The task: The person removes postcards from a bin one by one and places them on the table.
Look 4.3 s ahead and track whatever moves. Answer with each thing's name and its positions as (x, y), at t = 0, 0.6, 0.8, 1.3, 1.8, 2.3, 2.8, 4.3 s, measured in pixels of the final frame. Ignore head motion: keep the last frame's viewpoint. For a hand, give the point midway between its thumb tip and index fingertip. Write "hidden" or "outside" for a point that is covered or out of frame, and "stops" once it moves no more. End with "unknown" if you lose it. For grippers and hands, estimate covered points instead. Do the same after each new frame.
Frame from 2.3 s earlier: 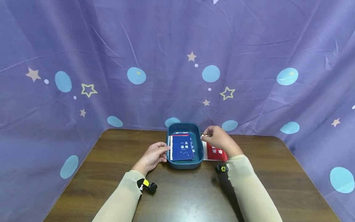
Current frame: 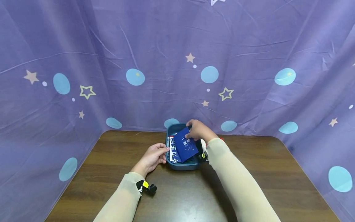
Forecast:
blue postcard with four small white characters: (186, 145) (198, 139) (201, 140) (213, 138) (221, 141) (220, 147) (219, 149) (223, 148)
right hand: (182, 132) (198, 131) (202, 131) (213, 129) (221, 134) (219, 141) (220, 145) (180, 137)

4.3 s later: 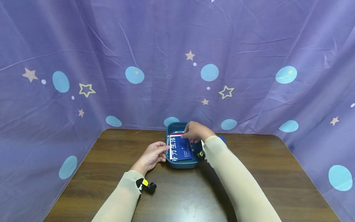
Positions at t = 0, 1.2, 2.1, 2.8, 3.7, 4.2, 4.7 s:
blue postcard with large white calligraphy: (181, 149) (182, 144) (205, 137) (222, 141) (220, 147) stops
right hand: (180, 136) (180, 132) (205, 130) (223, 134) (222, 143) (222, 143) (210, 134)

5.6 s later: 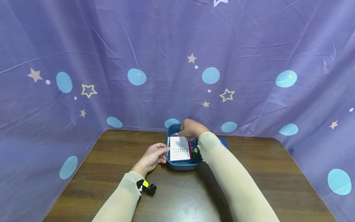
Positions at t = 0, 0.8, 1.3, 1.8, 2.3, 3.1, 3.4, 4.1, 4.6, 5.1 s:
white postcard with small text: (180, 149) (180, 146) (182, 137) (197, 134) (212, 134) (228, 138) (231, 140) (226, 147) stops
right hand: (176, 134) (177, 139) (182, 130) (198, 128) (215, 128) (231, 134) (234, 136) (228, 144) (228, 147) (228, 148)

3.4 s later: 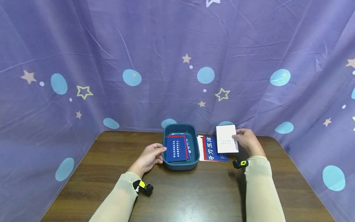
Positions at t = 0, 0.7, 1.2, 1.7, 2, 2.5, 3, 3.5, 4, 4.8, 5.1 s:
white postcard with small text: (227, 139) (223, 146) (222, 147) (222, 148) stops
right hand: (230, 135) (225, 144) (225, 147) (225, 147) (221, 142) (206, 134) (186, 132) (172, 136) (171, 145) (173, 143) (177, 135)

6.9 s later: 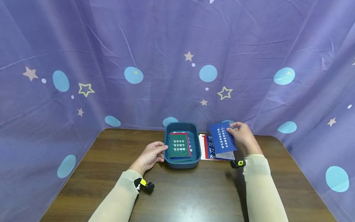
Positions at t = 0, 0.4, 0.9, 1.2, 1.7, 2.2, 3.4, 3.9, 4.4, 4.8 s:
blue postcard with two lines of white text: (224, 137) (227, 140) (227, 146) (226, 147) (225, 148) (221, 148) (218, 149) stops
right hand: (223, 128) (228, 132) (229, 139) (228, 143) (227, 144) (224, 143) (176, 134) (175, 142) (178, 139) (179, 130)

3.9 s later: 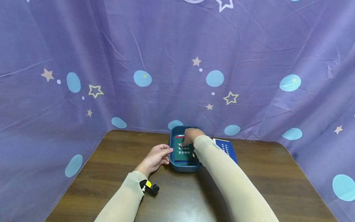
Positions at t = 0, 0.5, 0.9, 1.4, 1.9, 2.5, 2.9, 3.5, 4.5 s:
green postcard with white text: (184, 149) (185, 148) (187, 144) (199, 139) (212, 139) (229, 140) (234, 144) (229, 151) (228, 152)
right hand: (180, 144) (182, 142) (184, 133) (200, 131) (214, 133) (230, 136) (236, 142) (231, 148) (222, 136)

